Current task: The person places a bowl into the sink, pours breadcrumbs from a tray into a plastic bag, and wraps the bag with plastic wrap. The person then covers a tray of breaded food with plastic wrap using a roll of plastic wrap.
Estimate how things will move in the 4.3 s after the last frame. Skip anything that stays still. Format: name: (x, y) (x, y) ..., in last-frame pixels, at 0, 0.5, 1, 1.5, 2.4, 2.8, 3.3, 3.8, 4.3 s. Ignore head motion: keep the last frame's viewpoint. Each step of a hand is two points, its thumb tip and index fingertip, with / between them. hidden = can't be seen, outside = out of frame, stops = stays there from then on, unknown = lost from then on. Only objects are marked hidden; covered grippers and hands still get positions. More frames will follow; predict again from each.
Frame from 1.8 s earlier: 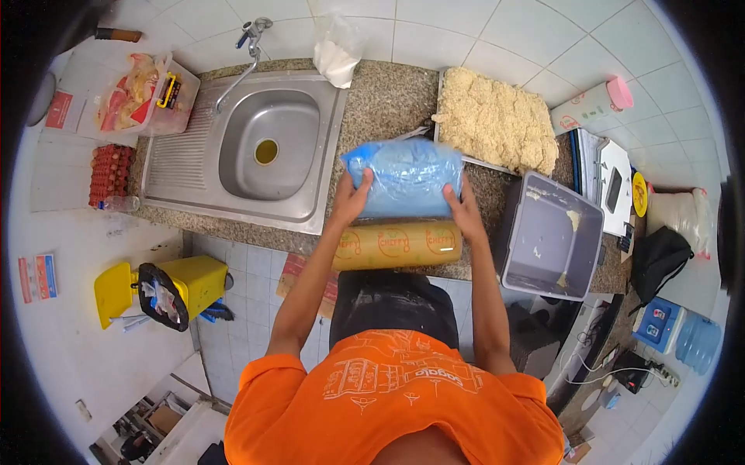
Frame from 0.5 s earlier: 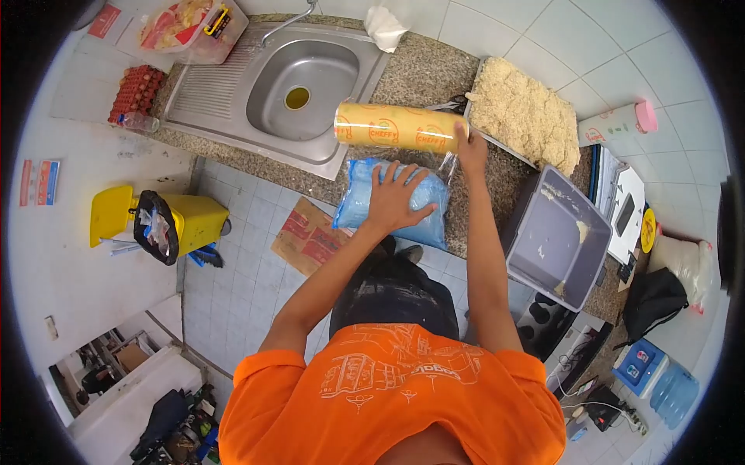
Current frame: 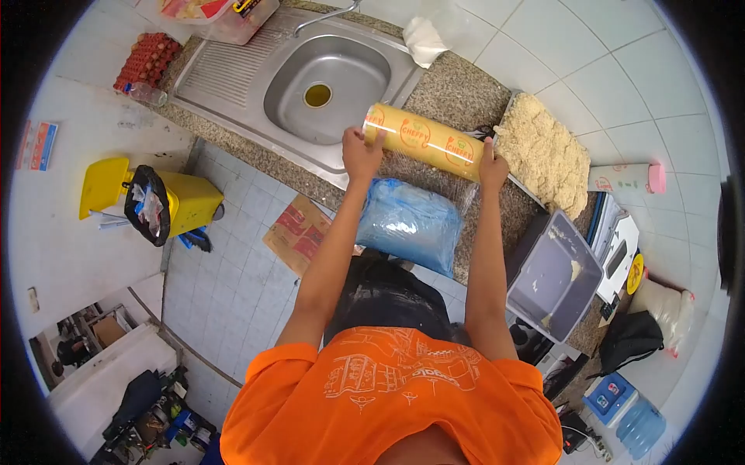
blue plastic bag of breadcrumbs: (409, 226) (409, 226) (409, 226) (411, 230) (415, 231) (412, 229) (415, 228) (412, 229) (424, 270)
yellow roll of plastic wrap: (426, 142) (436, 121) (437, 123) (443, 128) (559, 239) (568, 244) (560, 228) stops
left hand: (387, 130)/(361, 129) (380, 122)/(381, 135) (375, 139)/(374, 140) (445, 202)/(418, 175) (452, 196)/(423, 193) (450, 194)/(423, 189) (395, 189)/(379, 173) (399, 207)/(377, 193) (400, 252)/(399, 233)
right hand: (487, 135)/(486, 153) (382, 133)/(363, 121) (373, 127)/(372, 126) (382, 93)/(381, 85) (581, 242)/(584, 256) (599, 246)/(598, 264) (570, 245)/(591, 234) (456, 216)/(454, 209) (478, 311)/(489, 280)

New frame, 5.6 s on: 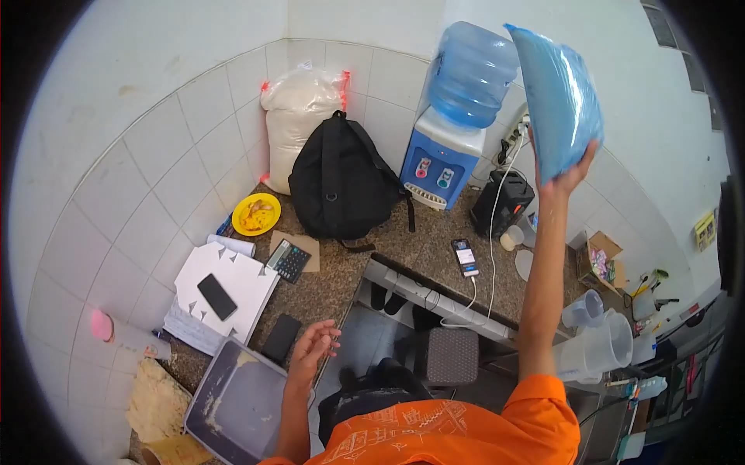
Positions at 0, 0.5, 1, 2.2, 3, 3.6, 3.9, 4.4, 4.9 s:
blue plastic bag of breadcrumbs: (560, 102) (491, 24) hidden hidden hidden hidden hidden hidden (115, 404)
yellow roll of plastic wrap: (172, 451) (172, 451) (172, 451) (172, 451) (172, 451) (172, 451) (179, 455) (208, 428) (291, 448)
gray plastic tub: (239, 401) (239, 401) (239, 401) outside (554, 459) outside hidden hidden hidden
metal tray of breaded food: (157, 401) (157, 401) (157, 401) (157, 401) (157, 401) (157, 401) (157, 401) (157, 401) (163, 417)
left hand: (326, 333)/(331, 322) (311, 309)/(310, 308) (319, 321)/(317, 319) outside (562, 432)/(560, 429) outside outside outside (180, 453)/(185, 450)
right hand: (597, 140)/(577, 116) (530, 18)/(536, 22) (434, 114)/(428, 112) outside outside outside outside (204, 461)/(197, 454) outside

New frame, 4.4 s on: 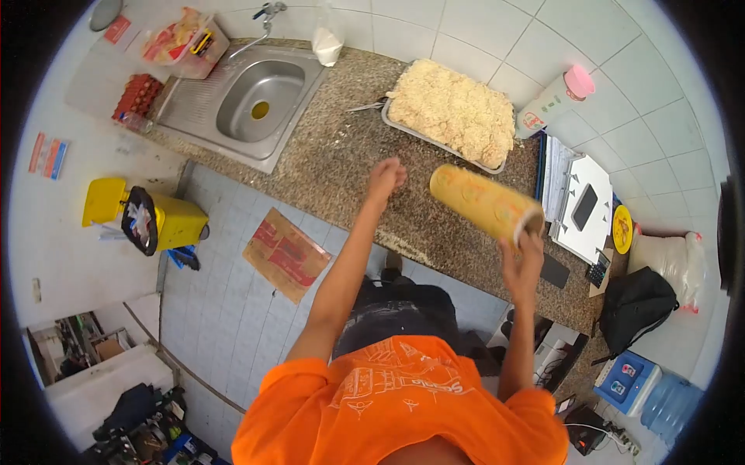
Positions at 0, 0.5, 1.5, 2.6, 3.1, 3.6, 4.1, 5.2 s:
yellow roll of plastic wrap: (485, 202) (488, 308) (400, 222) (399, 222) (396, 235) (401, 232) (411, 230) (399, 231)
metal tray of breaded food: (451, 113) (448, 118) (425, 153) stops
left hand: (395, 157)/(397, 158) (412, 139)/(408, 141) (351, 204)/(353, 193) (352, 206)/(354, 193) (398, 222)/(403, 198) (428, 221)/(425, 218) (390, 247)/(394, 250) (374, 227)/(370, 228)
right hand: (507, 236)/(514, 227) (517, 337)/(515, 330) (439, 228)/(453, 210) (456, 221)/(458, 216) (465, 225)/(460, 225) (476, 233)/(472, 233) (405, 188)/(419, 187) (418, 236)/(417, 231)

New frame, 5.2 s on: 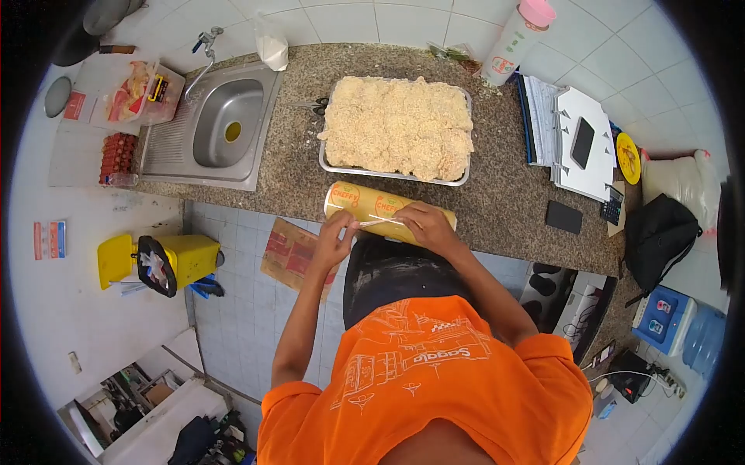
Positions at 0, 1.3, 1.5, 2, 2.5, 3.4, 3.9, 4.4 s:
yellow roll of plastic wrap: (390, 214) (367, 197) stops
metal tray of breaded food: (397, 129) (397, 129) (397, 129) (397, 129) (397, 129) (399, 126) (394, 73) (362, 120)
left hand: (356, 219)/(353, 222) (266, 200)/(262, 194) (214, 136)/(207, 136) (327, 38)/(327, 42) (350, 67)/(348, 71) (329, 118)/(337, 132) (316, 59)/(325, 74) (260, 112)/(277, 124)
right hand: (403, 217)/(401, 212) (419, 211)/(417, 205) (408, 132)/(410, 128) (407, 30)/(409, 31) (419, 80)/(420, 84) (406, 74)/(420, 81) (413, 24)/(421, 33) (387, 44)/(397, 51)

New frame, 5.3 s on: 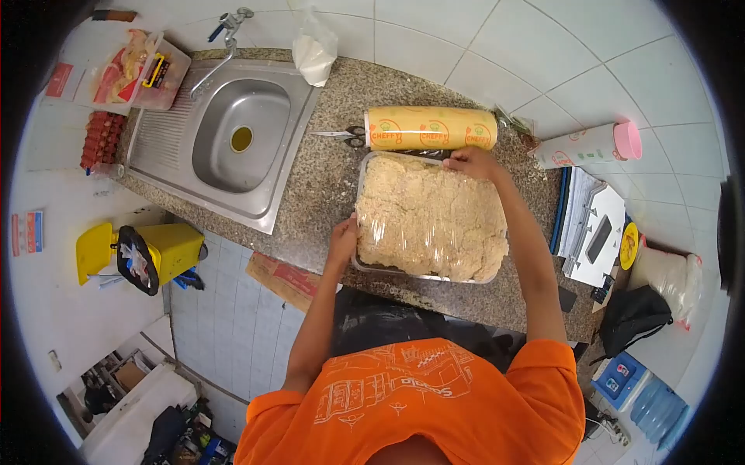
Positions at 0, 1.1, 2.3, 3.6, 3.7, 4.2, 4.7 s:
yellow roll of plastic wrap: (431, 129) (483, 139) (455, 162) (455, 162) (455, 162) (447, 116) (501, 112)
metal tray of breaded food: (431, 217) (459, 221) (434, 215) (416, 244) (416, 232) (421, 206) (421, 206)
left hand: (354, 212)/(365, 220) (404, 100)/(405, 106) (350, 187)/(353, 187) (335, 215)/(342, 214) (332, 205)/(339, 204) (401, 92)/(380, 100) (455, 87)/(442, 72)
right hand: (445, 161)/(456, 166) (574, 149)/(559, 149) (511, 204)/(504, 203) (494, 229)/(487, 234) (495, 216)/(488, 221) (500, 119)/(498, 118) (576, 141)/(562, 132)

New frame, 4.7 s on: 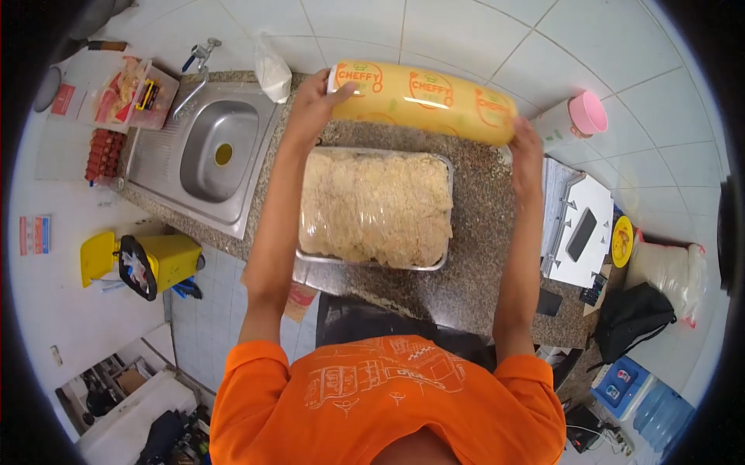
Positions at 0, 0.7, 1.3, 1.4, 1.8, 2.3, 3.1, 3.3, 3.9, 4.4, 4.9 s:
yellow roll of plastic wrap: (423, 102) (398, 291) (398, 291) (398, 291) (398, 291) (398, 291) (416, 127) (416, 102) (389, 306) (391, 290) (391, 290)
metal tray of breaded food: (374, 208) (374, 208) (374, 206) (376, 190) (356, 129) (366, 253) (375, 210) (375, 210) (375, 210) (375, 210) (378, 185)
left hand: (355, 85)/(351, 75) (321, 291)/(324, 279) (297, 176)/(304, 173) (291, 159)/(302, 157) (156, 105)/(185, 87) (283, 230)/(293, 227) (365, 99)/(365, 107) (364, 69)/(363, 76) (324, 290)/(326, 283) (283, 223)/(291, 232) (286, 158)/(299, 162)
right hand: (515, 120)/(503, 114) (465, 294)/(464, 282) (458, 191)/(451, 192) (465, 176)/(456, 176) (562, 121)/(545, 106) (447, 236)/(439, 235) (472, 114)/(468, 117) (475, 109)/(472, 109) (451, 316)/(450, 303) (471, 241)/(465, 238) (472, 179)/(461, 178)

